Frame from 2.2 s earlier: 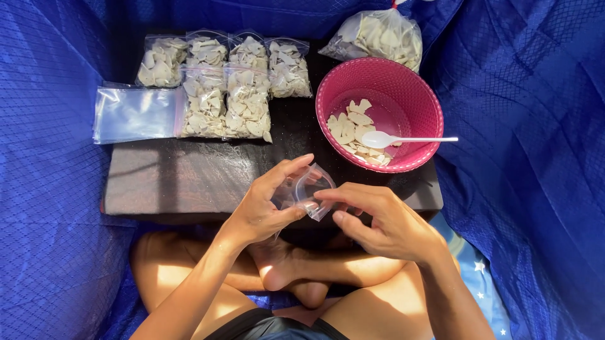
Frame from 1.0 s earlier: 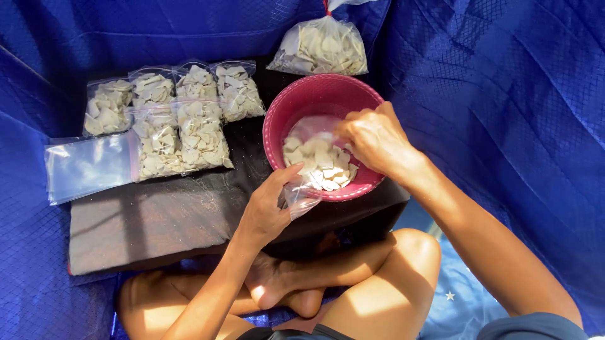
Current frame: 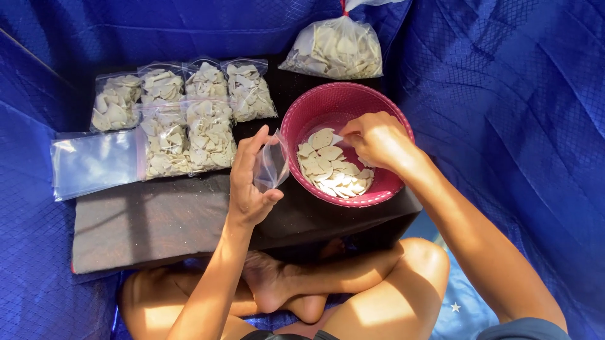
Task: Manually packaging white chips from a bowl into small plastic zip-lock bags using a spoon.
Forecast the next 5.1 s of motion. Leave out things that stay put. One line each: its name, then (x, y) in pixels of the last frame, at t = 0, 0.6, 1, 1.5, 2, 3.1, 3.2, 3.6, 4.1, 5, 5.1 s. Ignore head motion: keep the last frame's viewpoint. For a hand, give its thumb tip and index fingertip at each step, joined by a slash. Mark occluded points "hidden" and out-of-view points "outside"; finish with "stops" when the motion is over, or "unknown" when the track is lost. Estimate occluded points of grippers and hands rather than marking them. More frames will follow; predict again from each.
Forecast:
white plastic spoon: (338, 138) (316, 144) (357, 118) (328, 146) (316, 155) (338, 142) (332, 147) (333, 146) (328, 141) (300, 118) (277, 143)
left hand: (283, 203)/(268, 128) (313, 188)/(268, 125) (300, 181)/(252, 123) (297, 180)/(255, 123) (299, 183)/(254, 122) (300, 181)/(250, 119) (298, 185)/(250, 119) (297, 182)/(253, 122) (298, 180)/(252, 122) (303, 177)/(251, 121) (304, 183)/(250, 127)
right hand: (350, 137)/(344, 139) (335, 148)/(330, 142) (379, 118)/(376, 120) (340, 147)/(335, 147) (328, 157)/(322, 154) (353, 139)/(350, 141) (345, 147)/(342, 147) (351, 147)/(345, 145) (336, 143)/(333, 139) (301, 146)/(310, 138) (287, 169)/(297, 161)

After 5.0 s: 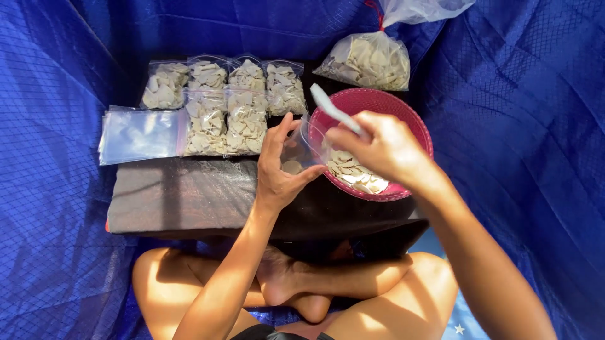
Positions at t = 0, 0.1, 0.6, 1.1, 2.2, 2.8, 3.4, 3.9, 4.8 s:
white plastic spoon: (338, 113) (316, 133) (337, 127) (357, 134) (358, 154) (363, 143) (377, 176) (366, 179) (378, 160)
small clear zip-lock bag: (302, 151) (302, 158) (303, 164) (315, 162) (333, 175) (318, 175) (332, 176) stops
left hand: (331, 170)/(291, 114) (332, 175)/(290, 119) (280, 168)/(277, 160) (282, 163)/(271, 145) (356, 212)/(329, 142) (344, 195)/(322, 146) (354, 193)/(334, 142) (356, 194)/(334, 142) (356, 196)/(329, 137)
right hand: (333, 141)/(341, 137) (318, 161)/(327, 156) (342, 155)/(336, 152) (355, 160)/(349, 133) (348, 178)/(346, 148) (367, 160)/(362, 140) (395, 178)/(384, 181) (376, 180)/(376, 190) (399, 158)/(386, 167)

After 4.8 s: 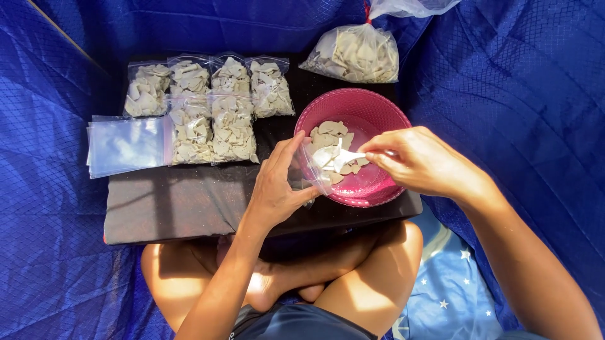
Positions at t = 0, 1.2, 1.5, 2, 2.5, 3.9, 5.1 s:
white plastic spoon: (354, 156) (317, 110) (301, 135) (351, 137) (327, 161) (336, 159) (327, 159)
small clear zip-lock bag: (307, 170) (288, 162) (276, 159) (283, 151) (283, 161) (290, 164) (295, 179)
left hand: (332, 191)/(305, 131) (319, 170)/(266, 113) (300, 179)/(235, 114) (252, 164)/(243, 147) (273, 175)/(247, 149) (276, 178)/(249, 147) (320, 209)/(297, 141)
right hand: (374, 155)/(363, 162) (331, 132)/(327, 127) (307, 147)/(303, 149) (319, 143)/(318, 151) (323, 155)/(326, 138) (332, 159)/(331, 140) (305, 177)/(309, 142)

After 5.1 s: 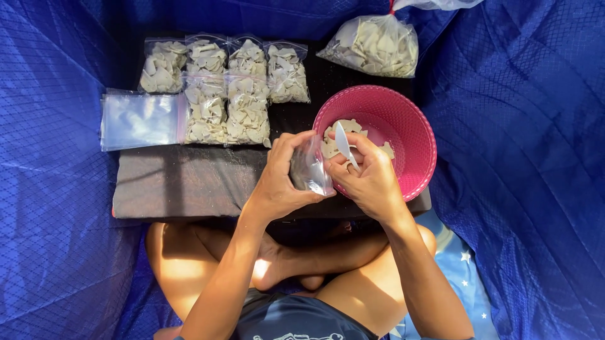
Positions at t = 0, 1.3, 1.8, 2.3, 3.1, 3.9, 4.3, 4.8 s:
white plastic spoon: (346, 151) (381, 140) (384, 136) (371, 148) (328, 183) stops
small clear zip-lock bag: (311, 169) (307, 157) (308, 158) (306, 147) (290, 153) (294, 150) (296, 157) (278, 150)
left hand: (334, 200)/(314, 131) (330, 188)/(313, 127) (334, 185)/(309, 124) (313, 174)/(253, 115) (265, 161)/(264, 157) (275, 165)/(270, 149) (290, 178)/(266, 147) (282, 173)/(281, 176)
right hand: (322, 167)/(327, 132) (392, 147)/(381, 146) (402, 144)/(398, 143) (332, 147)/(323, 143) (323, 159)/(321, 167) (312, 153)/(314, 157) (292, 161)/(296, 145) (291, 161)/(282, 158)

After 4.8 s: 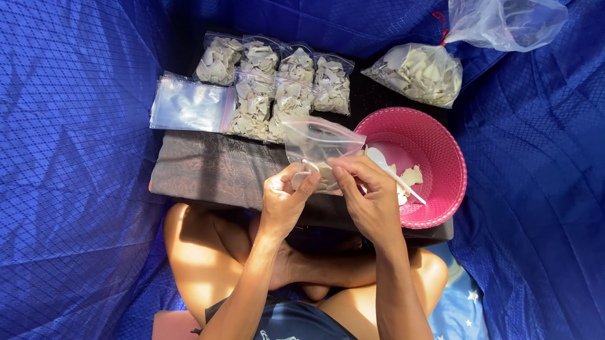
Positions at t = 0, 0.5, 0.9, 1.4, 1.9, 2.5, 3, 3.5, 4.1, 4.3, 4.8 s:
white plastic spoon: (396, 178) (396, 178) (396, 178) (390, 160) (401, 173) (396, 185) (421, 177) (404, 167) (387, 165) (395, 166) (381, 158)
small clear zip-lock bag: (320, 155) (318, 164) (303, 167) (324, 173) (328, 167) (329, 166) (326, 179) (323, 177) (333, 174) stops
left hand: (318, 177)/(316, 180) (303, 175)/(307, 159) (331, 207)/(283, 137) (333, 182)/(315, 148) (341, 177)/(315, 137) (339, 176)/(317, 138) (350, 200)/(324, 146) (349, 201)/(325, 140) (356, 199)/(335, 142) stops
right hand: (334, 167)/(326, 162) (331, 177)/(327, 173) (313, 195)/(315, 191) (398, 172)/(400, 170) (417, 186)/(410, 177) (412, 197)/(408, 189) (439, 184)/(435, 186) (429, 172)/(426, 180) (412, 168)/(401, 166) (423, 169)/(410, 166) (413, 175)/(407, 164)

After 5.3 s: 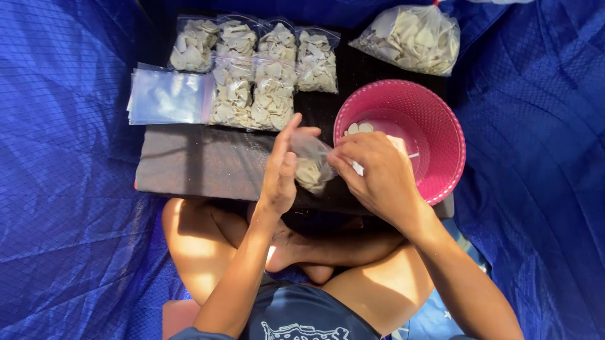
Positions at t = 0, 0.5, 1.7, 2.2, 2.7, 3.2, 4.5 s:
white plastic spoon: (408, 157) (408, 157) (408, 157) (408, 157) (408, 157) (408, 157) (385, 169)
small clear zip-lock bag: (311, 162) (272, 157) (260, 169) (259, 163) (266, 163) (268, 161) (316, 157)
left hand: (290, 154)/(299, 115) (256, 146)/(253, 163) (233, 169)/(237, 156) (254, 175)/(235, 150) (244, 172)/(228, 141) (233, 167)/(219, 142) (340, 181)/(318, 119)
right hand: (329, 159)/(333, 159) (297, 170)/(301, 154) (286, 172)/(285, 178) (286, 167)/(284, 171) (298, 164)/(297, 168) (303, 160)/(302, 165) (406, 165)/(400, 156)

